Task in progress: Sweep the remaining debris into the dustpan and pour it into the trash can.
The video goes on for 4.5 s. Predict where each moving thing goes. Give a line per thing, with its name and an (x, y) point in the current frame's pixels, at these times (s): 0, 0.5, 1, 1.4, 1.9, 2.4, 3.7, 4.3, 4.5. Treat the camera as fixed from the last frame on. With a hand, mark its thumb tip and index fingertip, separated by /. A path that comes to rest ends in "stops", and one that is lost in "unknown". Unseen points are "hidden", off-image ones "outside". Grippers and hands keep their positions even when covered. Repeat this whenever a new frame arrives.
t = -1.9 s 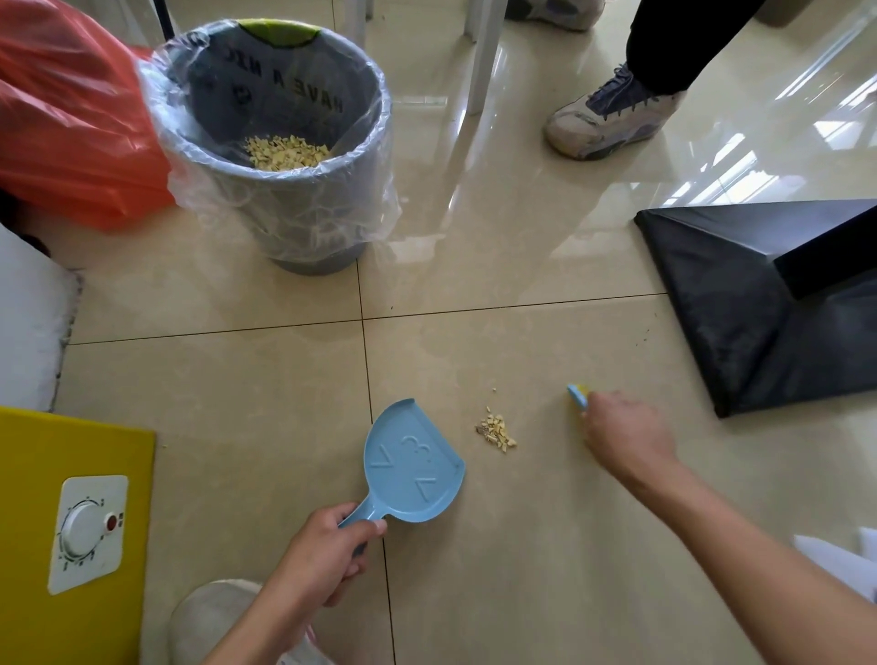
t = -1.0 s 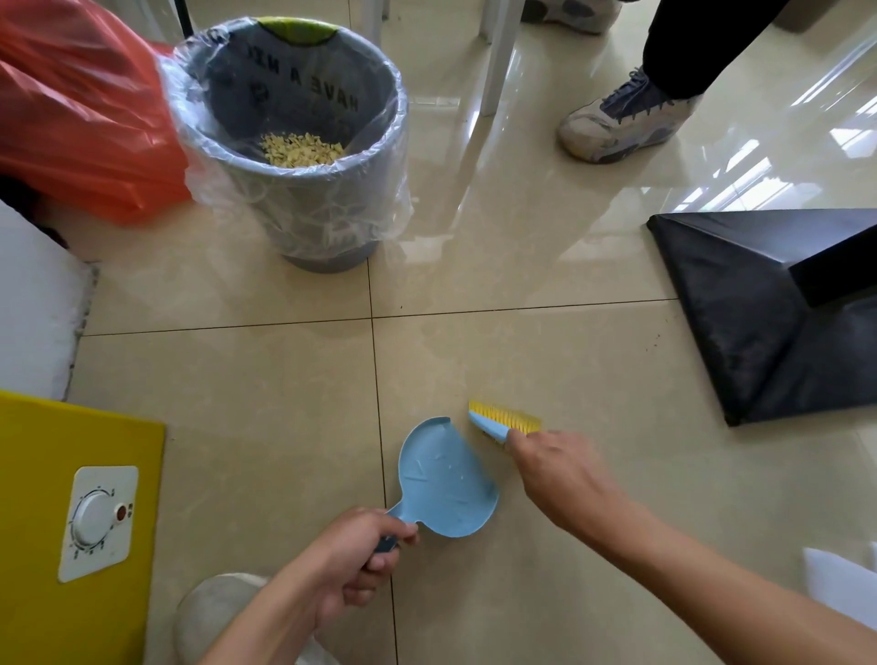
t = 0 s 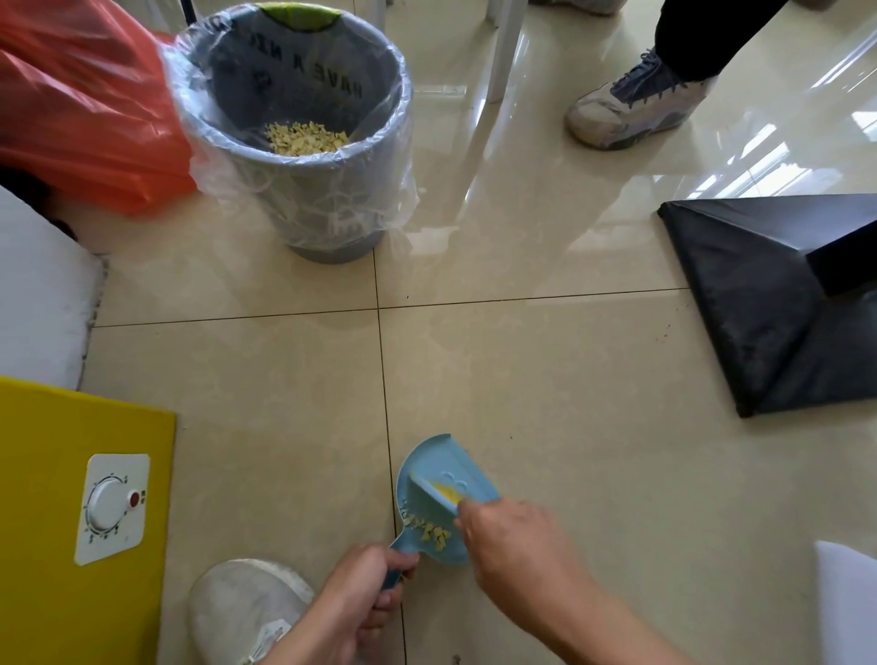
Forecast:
small blue dustpan: (441, 500) (442, 502) (427, 509) (425, 509) (422, 511) (410, 501) (270, 30) (325, 322) (305, 348)
blue hand broom with yellow bristles: (438, 492) (471, 454) (475, 437) (446, 463) (444, 474) (425, 461) (353, 69) (463, 384) (390, 411)
small pile of yellow crumbs: (428, 529) (426, 529) (410, 538) (406, 534) (408, 534) (406, 525) hidden hidden hidden
left hand: (413, 563)/(407, 576) (412, 567)/(405, 582) (394, 572)/(386, 589) (391, 571)/(380, 586) (389, 570)/(380, 585) (395, 562)/(395, 577) (208, 83)/(221, 86) (321, 411)/(316, 428) (310, 436)/(304, 455)
right hand: (470, 529)/(476, 539) (490, 484)/(494, 486) (495, 446)/(505, 461) (466, 467)/(490, 495) (465, 472)/(490, 498) (446, 477)/(464, 498) (393, 69)/(404, 81) (495, 383)/(486, 385) (413, 407)/(403, 423)

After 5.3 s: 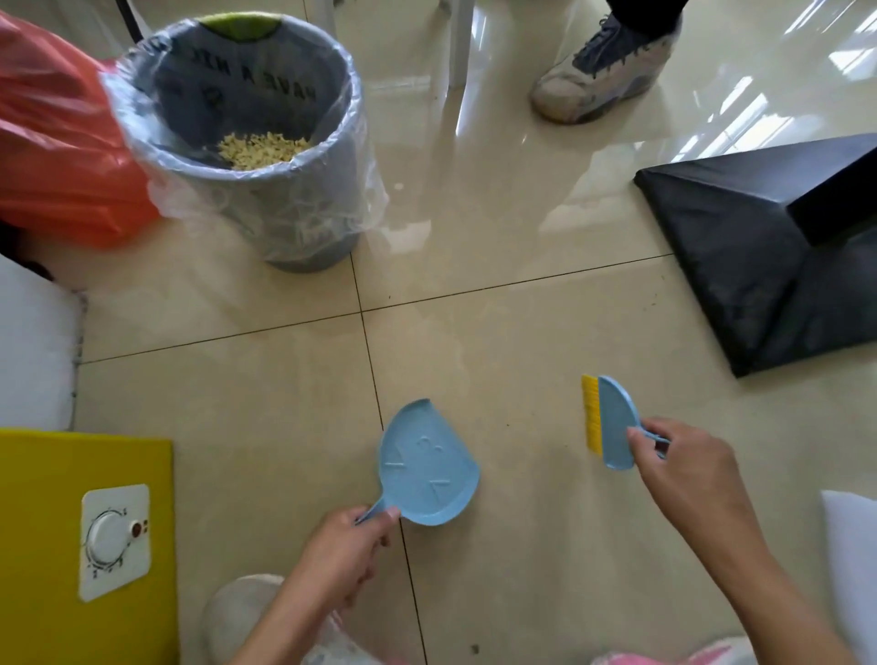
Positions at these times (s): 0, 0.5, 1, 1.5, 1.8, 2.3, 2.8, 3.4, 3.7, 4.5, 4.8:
small blue dustpan: (426, 466) (472, 478) (476, 494) (462, 509) (449, 514) (447, 522) (438, 524) (479, 475) (468, 472) (169, 15) (208, 48)
blue hand broom with yellow bristles: (611, 421) (521, 429) (574, 430) (548, 437) (460, 491) (462, 496) (432, 516) (540, 404) (509, 461) outside (297, 67)
left hand: (391, 513)/(381, 543) (428, 517)/(428, 544) (429, 531)/(429, 560) (415, 545)/(419, 578) (413, 548)/(416, 581) (402, 572)/(409, 599) (387, 563)/(395, 586) (426, 511)/(435, 530) (426, 511)/(437, 519) (162, 108)/(202, 149) (148, 113)/(173, 134)
right hand: (633, 432)/(630, 440) (529, 460)/(531, 455) (581, 456)/(580, 456) (568, 464)/(560, 451) (482, 508)/(476, 506) (490, 515)/(474, 508) (458, 532)/(456, 536) (555, 430)/(551, 425) (532, 463)/(519, 465) outside (345, 55)/(319, 66)

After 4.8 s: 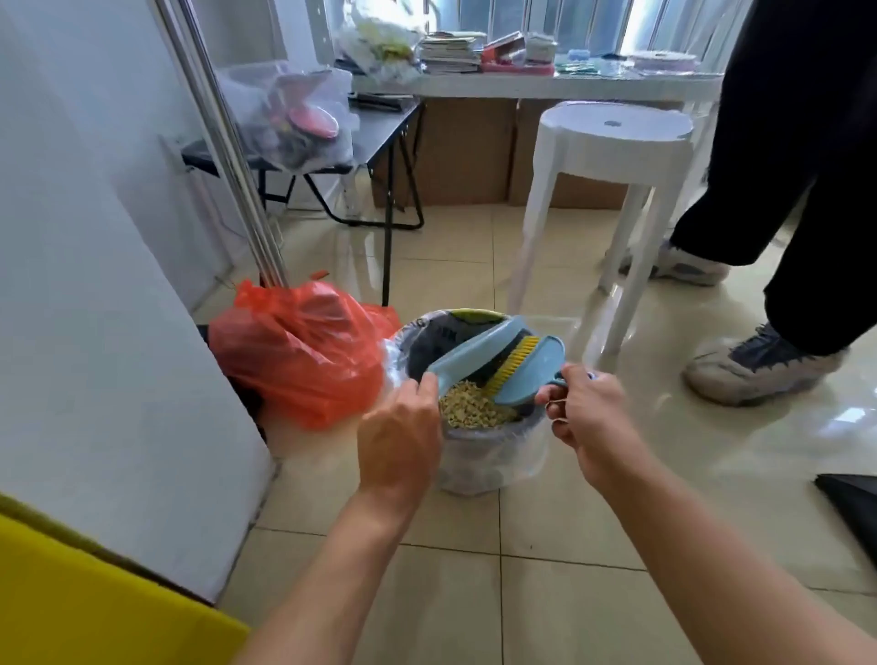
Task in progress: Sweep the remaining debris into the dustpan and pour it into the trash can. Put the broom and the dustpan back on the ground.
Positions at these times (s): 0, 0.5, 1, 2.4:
small blue dustpan: (473, 354) (442, 362) (427, 368) (444, 539)
blue hand broom with yellow bristles: (526, 370) (469, 344) (476, 360) (458, 547)
left hand: (422, 388)/(427, 398) (442, 409)/(454, 430) (429, 422)/(438, 423) (444, 593)/(446, 622)
right hand: (564, 369)/(545, 375) (487, 371)/(474, 344) (505, 406)/(489, 408) (493, 585)/(497, 564)

